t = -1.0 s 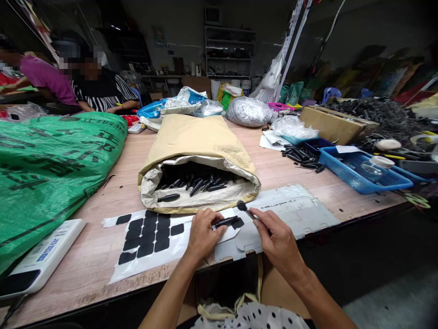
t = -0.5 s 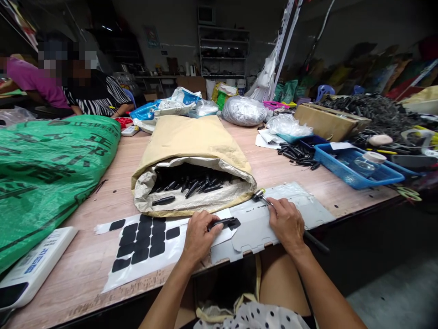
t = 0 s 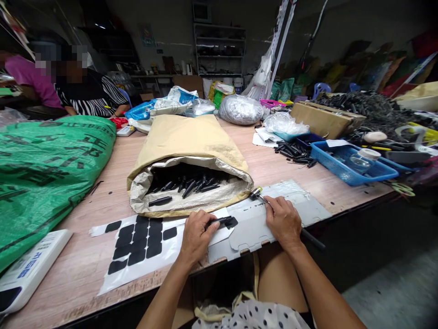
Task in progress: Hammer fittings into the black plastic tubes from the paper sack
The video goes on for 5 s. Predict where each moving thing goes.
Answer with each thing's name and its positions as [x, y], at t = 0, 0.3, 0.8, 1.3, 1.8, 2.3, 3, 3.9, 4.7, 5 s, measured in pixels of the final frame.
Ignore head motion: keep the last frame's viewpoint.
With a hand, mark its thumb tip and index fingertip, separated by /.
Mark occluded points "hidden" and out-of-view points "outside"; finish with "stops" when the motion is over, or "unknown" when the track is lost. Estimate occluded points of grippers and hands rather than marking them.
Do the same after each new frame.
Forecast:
small hammer with black grip: [285, 217] [285, 216] [284, 217] [284, 216] [283, 217] [284, 217] [264, 215] [253, 219] [283, 200] [283, 200]
black plastic tube: [218, 221] [257, 290] hidden hidden hidden hidden hidden hidden hidden hidden
black plastic tube: [160, 201] [160, 201] [160, 201] [160, 201] [161, 201] [211, 215] [214, 224] [214, 223] [213, 227] [249, 296]
left hand: [217, 221]/[218, 222] [250, 286]/[253, 291] [238, 294]/[238, 281] [203, 214]/[202, 220] [161, 201]/[162, 192] [213, 218]/[215, 215] [216, 228]/[217, 224] [214, 228]/[216, 224] [216, 229]/[216, 230] [252, 301]/[253, 302]
right hand: [269, 205]/[265, 198] [269, 205]/[265, 198] [269, 206]/[265, 198] [269, 205]/[265, 198] [269, 205]/[265, 198] [269, 205]/[265, 198] [261, 212]/[255, 203] [252, 219]/[243, 207] [268, 191]/[264, 186] [268, 191]/[264, 186]

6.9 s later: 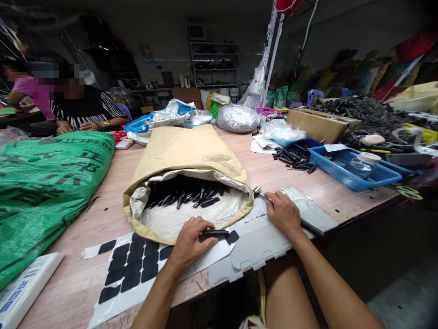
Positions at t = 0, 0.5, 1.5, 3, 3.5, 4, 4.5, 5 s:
small hammer with black grip: [285, 209] [285, 210] [248, 253] [290, 208] [290, 208] [289, 207] [285, 202] [245, 251]
black plastic tube: [210, 202] [210, 202] [210, 202] [210, 202] [210, 202] [215, 212] [217, 230] [215, 233]
right hand: [269, 201]/[265, 196] [270, 201]/[265, 195] [244, 248]/[229, 234] [275, 197]/[272, 192] [275, 197]/[272, 192] [275, 197]/[272, 192] [280, 198]/[277, 186] [240, 245]/[227, 228]

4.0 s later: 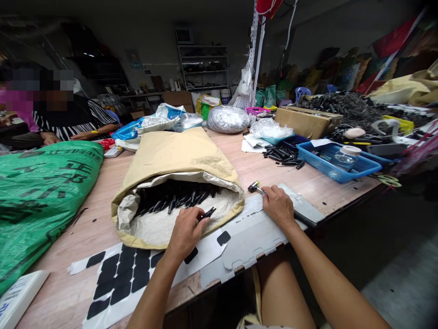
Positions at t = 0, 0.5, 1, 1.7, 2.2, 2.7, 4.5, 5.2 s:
small hammer with black grip: [279, 204] [273, 199] [234, 251] [232, 255] [237, 247] [233, 257] [275, 205] [273, 204]
black plastic tube: [206, 215] [209, 232] [207, 236] [207, 237] [212, 236] [207, 237] hidden hidden
left hand: [208, 218]/[206, 219] [210, 238]/[210, 232] [212, 239]/[211, 238] [206, 242]/[205, 242] [206, 243]/[208, 237] [205, 243]/[207, 240] outside/[258, 328] [197, 195]/[192, 197]
right hand: [266, 195]/[262, 190] [268, 195]/[264, 184] [230, 245]/[216, 230] [228, 249]/[214, 233] [233, 243]/[220, 225] [229, 248]/[214, 234] [260, 196]/[257, 188] [260, 196]/[256, 188]

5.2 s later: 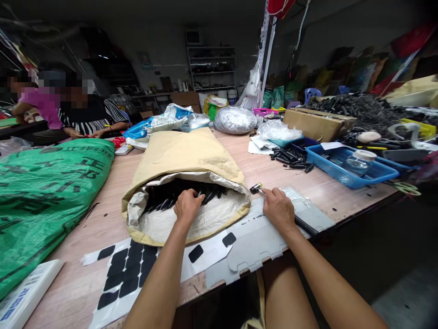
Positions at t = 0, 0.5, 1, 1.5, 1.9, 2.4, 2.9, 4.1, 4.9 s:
small hammer with black grip: [281, 207] [281, 207] [246, 247] [246, 254] [266, 221] [281, 207] [279, 208] [280, 207] [275, 204]
black plastic tube: [196, 196] [213, 240] [213, 240] [212, 239] [213, 241] [212, 238] [243, 316] hidden hidden
black plastic tube: hidden hidden hidden hidden hidden hidden hidden [198, 201] [210, 242]
left hand: [203, 195]/[198, 197] [217, 243]/[215, 238] [214, 244]/[214, 241] [214, 243]/[214, 242] [213, 245]/[213, 241] [217, 237]/[214, 242] outside/[242, 313] [201, 205]/[198, 206] [212, 244]/[212, 240]
right hand: [267, 198]/[263, 191] [268, 198]/[263, 189] [242, 241]/[230, 228] [242, 249]/[227, 233] [262, 215]/[253, 202] [268, 198]/[262, 190] stops

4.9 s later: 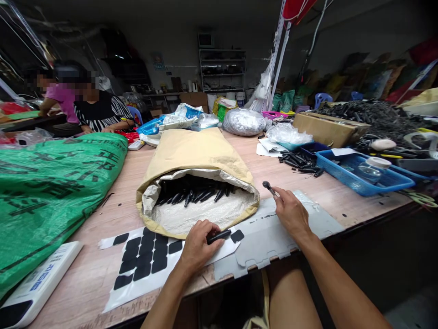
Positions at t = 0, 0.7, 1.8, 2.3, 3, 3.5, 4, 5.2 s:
small hammer with black grip: [283, 205] [246, 253] [290, 215] [291, 216] [290, 215] [290, 217] [290, 217] [247, 249]
black plastic tube: [219, 237] [217, 236] [218, 231] [243, 264] hidden hidden hidden hidden
left hand: [221, 239]/[221, 235] [221, 239]/[217, 238] [223, 233]/[221, 234] [240, 260]/[239, 263] [252, 301]/[256, 299] [190, 198]/[188, 198] [217, 237]/[218, 233] [220, 239]/[221, 237]
right hand: [277, 197]/[272, 189] [240, 244]/[226, 231] [274, 204]/[271, 197] [274, 204]/[272, 197] [274, 204]/[271, 197] [274, 204]/[271, 197] [274, 203]/[272, 197] [242, 242]/[230, 228]

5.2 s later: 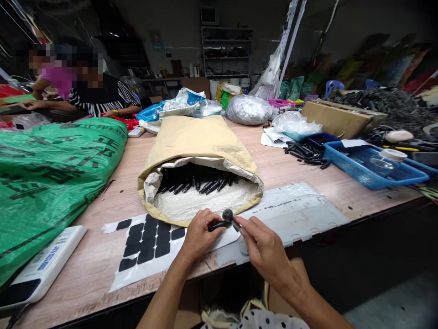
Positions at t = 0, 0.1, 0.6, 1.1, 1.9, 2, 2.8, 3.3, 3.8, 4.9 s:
small hammer with black grip: [250, 238] [254, 235] [290, 196] [289, 201] [289, 201] [289, 201] [288, 201] [290, 195] [250, 237] [290, 203]
black plastic tube: hidden hidden hidden hidden hidden hidden [213, 199] [220, 225] stops
left hand: [223, 227]/[223, 225] [223, 227]/[224, 224] [218, 232]/[222, 224] [220, 217]/[221, 224] [254, 314]/[254, 303] [260, 299]/[260, 297] [216, 203]/[215, 199] [223, 227]/[223, 223] [224, 228]/[223, 226] [221, 222]/[223, 230]
right hand: [246, 231]/[233, 217] [247, 230]/[235, 215] [283, 190]/[278, 181] [277, 188]/[273, 181] [275, 189]/[273, 181] [275, 189]/[273, 182] [276, 189]/[273, 181] [282, 187]/[278, 179] [244, 233]/[233, 217] [277, 193]/[273, 185]

